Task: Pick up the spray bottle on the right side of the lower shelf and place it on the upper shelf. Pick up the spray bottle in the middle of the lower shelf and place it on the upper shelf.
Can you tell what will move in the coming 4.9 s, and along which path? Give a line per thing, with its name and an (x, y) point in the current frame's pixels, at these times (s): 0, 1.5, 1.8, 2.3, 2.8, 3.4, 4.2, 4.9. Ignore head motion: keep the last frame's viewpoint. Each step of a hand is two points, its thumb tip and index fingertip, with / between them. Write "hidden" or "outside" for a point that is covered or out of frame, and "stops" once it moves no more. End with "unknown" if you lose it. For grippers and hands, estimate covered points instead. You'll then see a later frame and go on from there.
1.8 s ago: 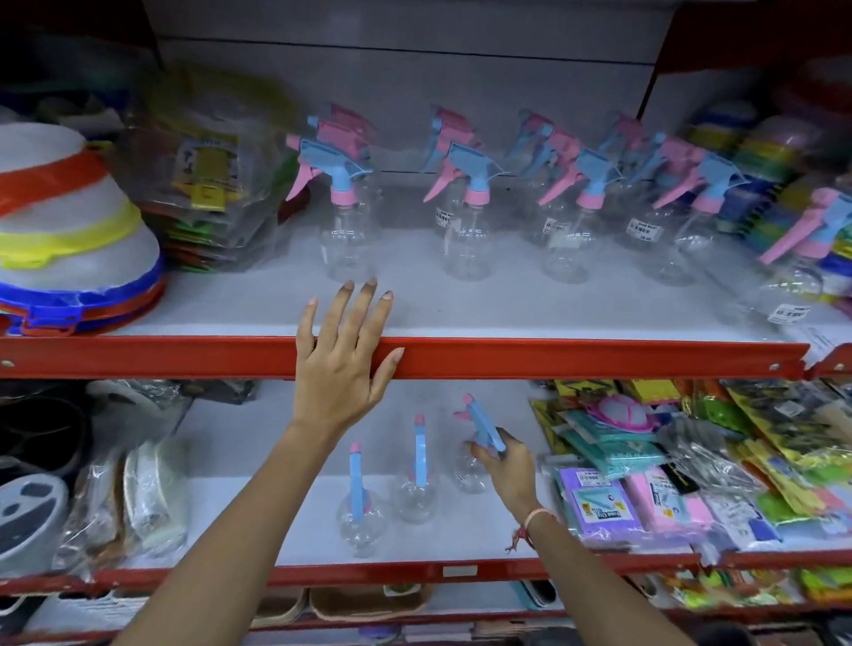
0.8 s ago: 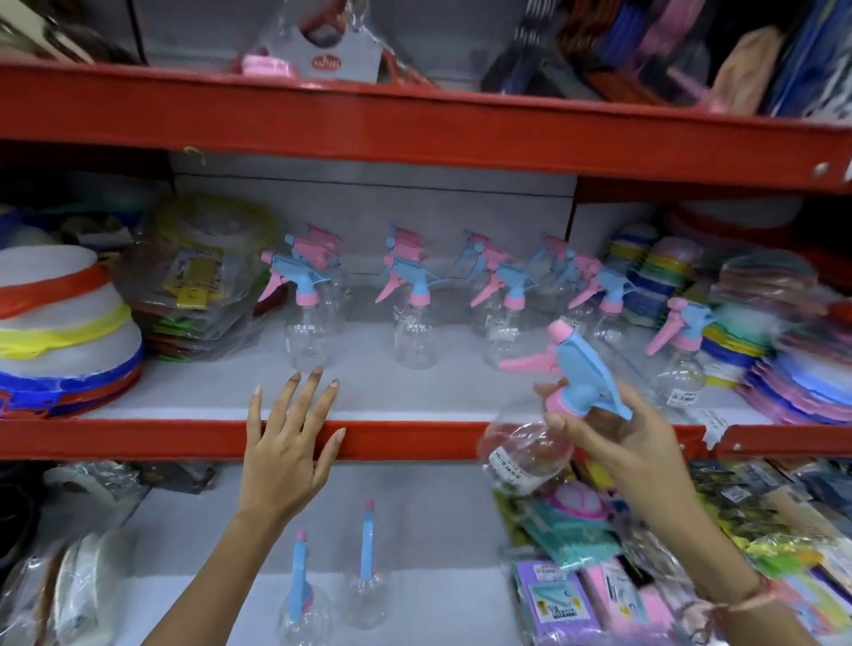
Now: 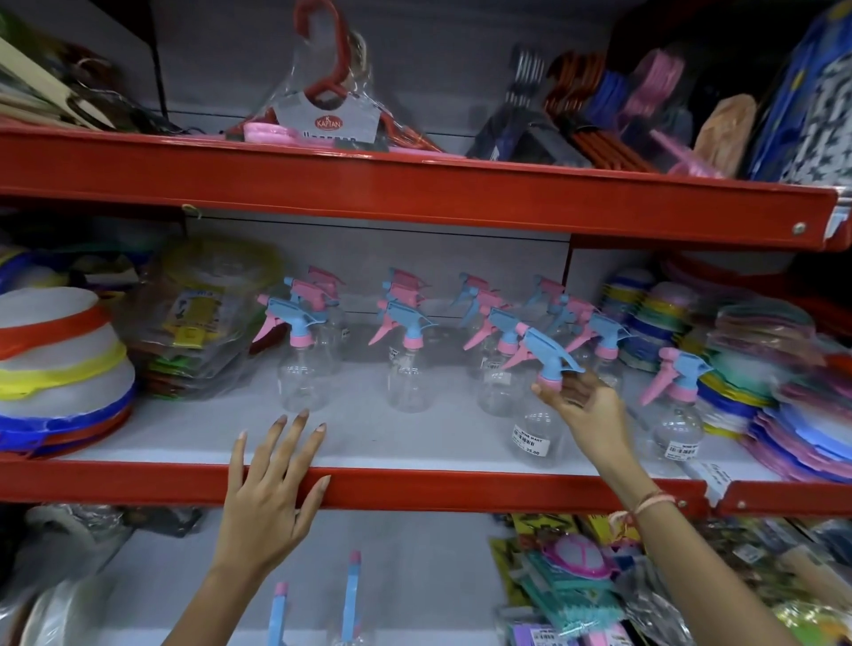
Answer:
clear spray bottle with blue and pink trigger: (350, 615) (350, 615) (347, 635) (359, 640) (404, 427) (415, 393) stops
left hand: (327, 473)/(317, 428) (322, 478)/(316, 429) (325, 475)/(322, 427) (325, 478)/(322, 429) (325, 478)/(322, 428) (325, 479)/(322, 428) (324, 481)/(321, 430) (262, 483)/(254, 428)
right hand: (532, 388)/(545, 368) (409, 554)/(431, 525) (324, 624)/(348, 608) (354, 631)/(362, 617) (407, 419)/(416, 409) (411, 373)/(423, 365) (402, 423)/(422, 377) (322, 512)/(332, 495)

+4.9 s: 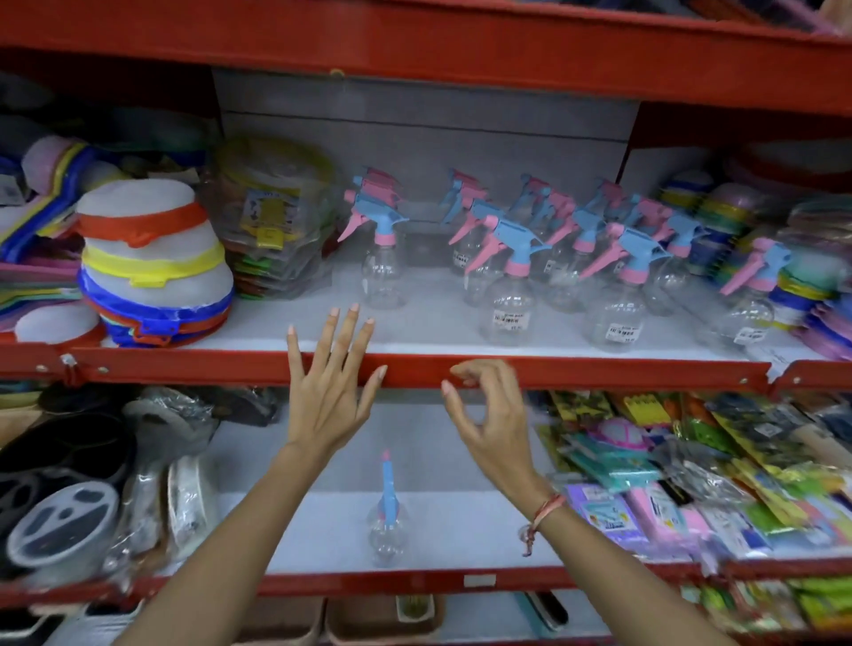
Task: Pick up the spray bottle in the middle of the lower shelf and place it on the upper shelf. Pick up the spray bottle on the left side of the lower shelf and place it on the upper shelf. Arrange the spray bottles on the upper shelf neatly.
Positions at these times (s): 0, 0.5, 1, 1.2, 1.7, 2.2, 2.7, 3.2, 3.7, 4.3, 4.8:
clear spray bottle with blue and pink trigger: (387, 514) (387, 512) (417, 462) (431, 386) (408, 269) (403, 280) (401, 285) (403, 285) (403, 281) (384, 284) (386, 285)
left hand: (379, 365)/(365, 317) (357, 372)/(345, 337) (360, 372)/(345, 338) (361, 374)/(346, 339) (362, 378)/(348, 334) (362, 377)/(348, 334) (363, 377)/(350, 334) (361, 376)/(351, 339) (349, 276)/(361, 281) (345, 271)/(369, 284) (362, 285)/(396, 298)
right hand: (450, 384)/(455, 370) (370, 501)/(384, 499) (407, 451)/(418, 437) (430, 378)/(438, 369) (400, 244)/(414, 250) (395, 269)/(411, 253) (378, 325)/(423, 287) (395, 330)/(424, 275) (448, 262)/(445, 303) (413, 262)/(396, 288) (505, 278)/(475, 290)

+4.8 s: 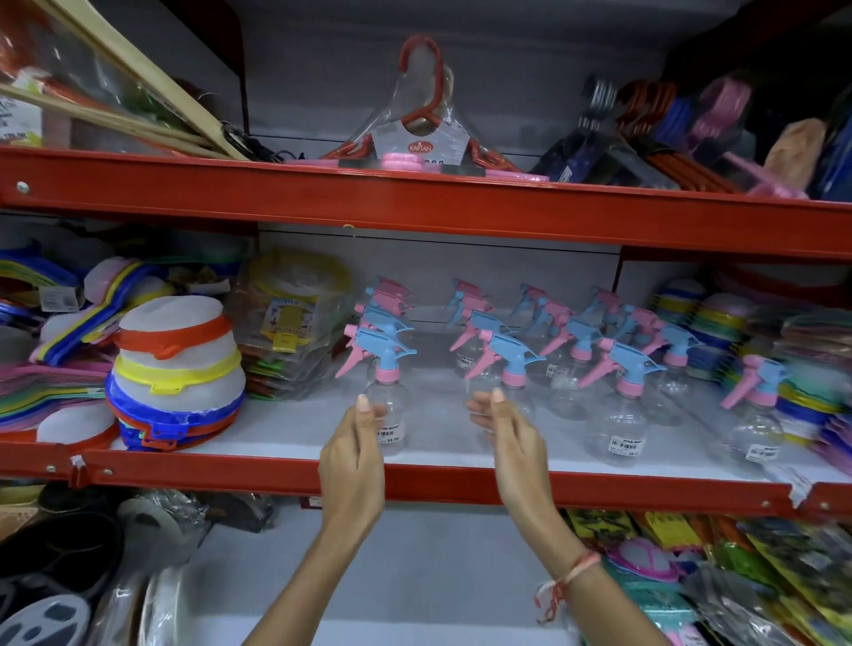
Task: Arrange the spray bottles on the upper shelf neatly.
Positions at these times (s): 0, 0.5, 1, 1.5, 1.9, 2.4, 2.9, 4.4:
clear spray bottle with blue and pink trigger: (758, 413) (758, 413) (758, 413) (758, 413) (758, 413) (758, 413) (758, 413) (738, 413)
left hand: (358, 400)/(392, 409) (483, 383)/(489, 403) (474, 386)/(480, 406) (478, 396)/(483, 409) (589, 401)/(584, 410) (622, 391)/(618, 430) (613, 396)/(607, 438) (740, 393)/(737, 444)
right hand: (496, 393)/(468, 403) (554, 399)/(536, 406) (530, 397)/(508, 405) (565, 396)/(535, 407) (693, 406)/(661, 410) (664, 404)/(632, 438) (657, 402)/(639, 453) (789, 406)/(777, 446)

